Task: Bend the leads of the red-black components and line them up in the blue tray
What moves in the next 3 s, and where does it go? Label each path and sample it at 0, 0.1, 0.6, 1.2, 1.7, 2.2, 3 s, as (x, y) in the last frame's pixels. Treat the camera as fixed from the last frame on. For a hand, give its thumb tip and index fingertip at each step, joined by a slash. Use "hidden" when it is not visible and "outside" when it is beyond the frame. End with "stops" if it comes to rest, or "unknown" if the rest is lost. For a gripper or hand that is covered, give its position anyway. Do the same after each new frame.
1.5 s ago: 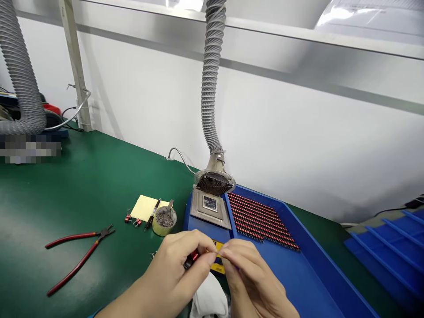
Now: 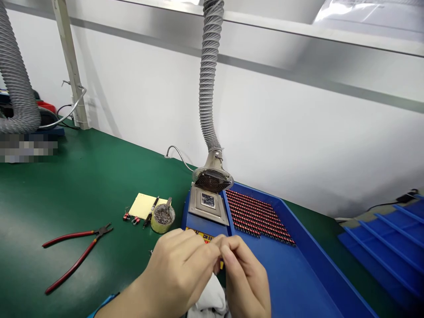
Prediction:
red-black components with wire leads: hidden hidden hidden hidden (193, 260) (201, 237) (192, 242)
left hand: (210, 251)/(217, 263) (210, 249)/(216, 265) (208, 251)/(216, 268) (212, 254)/(221, 270) (213, 253)/(215, 272) (217, 246)/(217, 221) (197, 227)/(197, 216)
right hand: (225, 243)/(220, 266) (233, 246)/(227, 277) (232, 244)/(226, 283) (239, 250)/(229, 285) (260, 250)/(252, 262) (210, 239)/(204, 222) (198, 236)/(199, 232)

